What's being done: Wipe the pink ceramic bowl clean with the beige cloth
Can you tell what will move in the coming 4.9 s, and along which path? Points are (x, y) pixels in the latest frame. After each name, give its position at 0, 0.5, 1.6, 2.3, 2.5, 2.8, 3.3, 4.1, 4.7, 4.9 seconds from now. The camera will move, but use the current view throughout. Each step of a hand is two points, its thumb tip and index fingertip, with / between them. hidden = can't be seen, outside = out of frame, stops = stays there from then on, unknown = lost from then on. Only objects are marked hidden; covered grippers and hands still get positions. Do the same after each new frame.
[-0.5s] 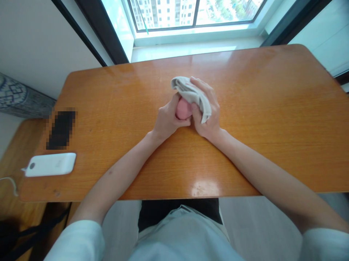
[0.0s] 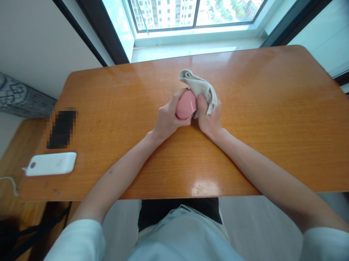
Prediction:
pink ceramic bowl: (187, 104) (186, 104) (181, 113) (186, 103) (180, 113) (184, 104) (182, 105) (187, 103) (179, 110) (183, 107)
beige cloth: (201, 88) (201, 88) (184, 101) (203, 88) (185, 101) (197, 91) (192, 93) (204, 88) (185, 100) (192, 93)
left hand: (191, 115)/(185, 92) (191, 114)/(185, 92) (193, 114)/(183, 104) (192, 114)/(185, 90) (190, 115)/(184, 104) (191, 114)/(184, 93) (192, 114)/(183, 94) (190, 114)/(184, 90) (192, 114)/(183, 98) (193, 114)/(184, 98)
right hand: (196, 100)/(191, 83) (197, 99)/(190, 85) (182, 119)/(175, 100) (198, 96)/(192, 85) (181, 118)/(176, 96) (193, 102)/(188, 86) (190, 107)/(184, 88) (204, 94)/(192, 83) (184, 115)/(177, 95) (194, 105)/(185, 86)

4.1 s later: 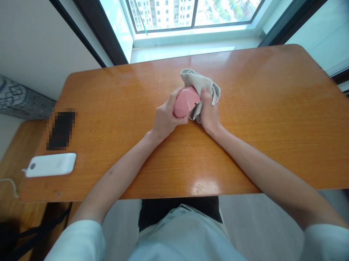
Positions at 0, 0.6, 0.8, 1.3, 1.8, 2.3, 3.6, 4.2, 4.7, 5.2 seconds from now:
pink ceramic bowl: (187, 102) (179, 110) (182, 106) (185, 103) (186, 102) (185, 102) (185, 104) (185, 104) (186, 103) (186, 99)
beige cloth: (202, 88) (184, 100) (191, 93) (200, 86) (203, 86) (203, 87) (199, 90) (199, 90) (200, 89) (202, 86)
left hand: (189, 113)/(183, 90) (191, 113)/(182, 98) (193, 114)/(183, 98) (190, 113)/(183, 91) stops
right hand: (203, 93)/(191, 83) (184, 115)/(176, 95) (193, 105)/(184, 86) (199, 97)/(190, 84) (199, 95)/(190, 85) (200, 95)/(190, 86) (198, 100)/(196, 81) (198, 100)/(195, 79) (199, 100)/(195, 79) (200, 95)/(196, 77)

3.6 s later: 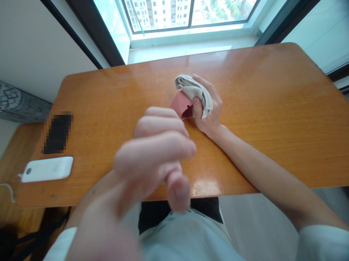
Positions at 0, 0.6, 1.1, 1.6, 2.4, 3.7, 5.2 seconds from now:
pink ceramic bowl: (182, 105) (182, 105) (183, 104) (183, 100) (187, 96) (186, 95) (184, 96)
beige cloth: (196, 91) (195, 90) (197, 90) (198, 87) (204, 85) (205, 83) (201, 83)
right hand: (194, 100)/(192, 81) (195, 100)/(192, 80) (195, 101)/(191, 80) (197, 96)/(192, 78) (207, 89)/(196, 80) (206, 87)/(197, 78) (199, 91)/(193, 82)

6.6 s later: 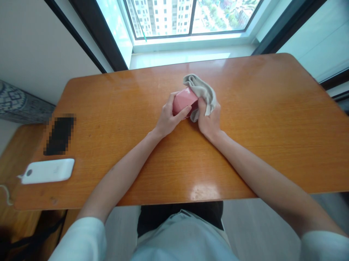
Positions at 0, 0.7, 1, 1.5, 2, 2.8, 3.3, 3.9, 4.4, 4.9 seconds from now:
pink ceramic bowl: (185, 102) (181, 105) (179, 105) (185, 103) (191, 101) (182, 106) (178, 107) (181, 107) (183, 105) (185, 102)
beige cloth: (201, 91) (190, 94) (189, 97) (184, 100) (207, 88) (193, 96) (188, 97) (190, 96) (195, 92) (202, 89)
right hand: (199, 99)/(192, 91) (192, 104)/(186, 92) (188, 111)/(182, 96) (182, 117)/(176, 100) (208, 96)/(200, 88) (193, 110)/(186, 94) (187, 112)/(182, 95) (191, 108)/(184, 94) (197, 101)/(189, 91) (201, 100)/(191, 88)

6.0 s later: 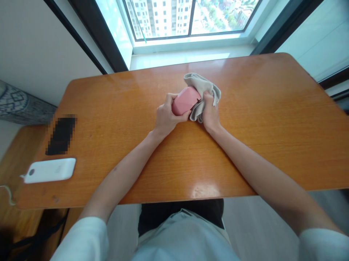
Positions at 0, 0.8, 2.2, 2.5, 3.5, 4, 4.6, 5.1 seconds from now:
pink ceramic bowl: (186, 101) (179, 110) hidden (186, 102) (182, 110) (183, 102) (176, 107) (178, 105)
beige cloth: (204, 89) (184, 98) (183, 100) (203, 90) (192, 96) (197, 92) (186, 98) (188, 95)
left hand: (189, 113)/(180, 100) (190, 113)/(180, 102) (189, 114)/(178, 103) (190, 114)/(179, 102) (195, 118)/(185, 100) (189, 110)/(181, 98) stops
right hand: (204, 93)/(193, 87) (184, 114)/(178, 96) (182, 116)/(176, 99) (204, 93)/(193, 90) (185, 115)/(181, 93) (195, 101)/(187, 92) (186, 110)/(179, 95) (190, 104)/(183, 92)

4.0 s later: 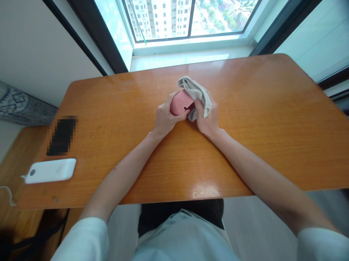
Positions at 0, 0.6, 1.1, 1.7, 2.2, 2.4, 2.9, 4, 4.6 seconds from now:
pink ceramic bowl: (182, 103) (176, 108) (178, 106) (184, 102) (184, 102) (175, 109) (174, 109) (182, 103) (183, 103)
beige cloth: (196, 93) (185, 99) (187, 96) (200, 90) (202, 91) (183, 99) (183, 99) (197, 90) (201, 92)
right hand: (194, 102)/(186, 93) (185, 111)/(178, 96) (189, 104)/(183, 93) (200, 96)/(190, 92) (201, 94)/(191, 92) (183, 114)/(176, 98) (184, 113)/(175, 98) (197, 97)/(188, 93) (197, 97)/(189, 93)

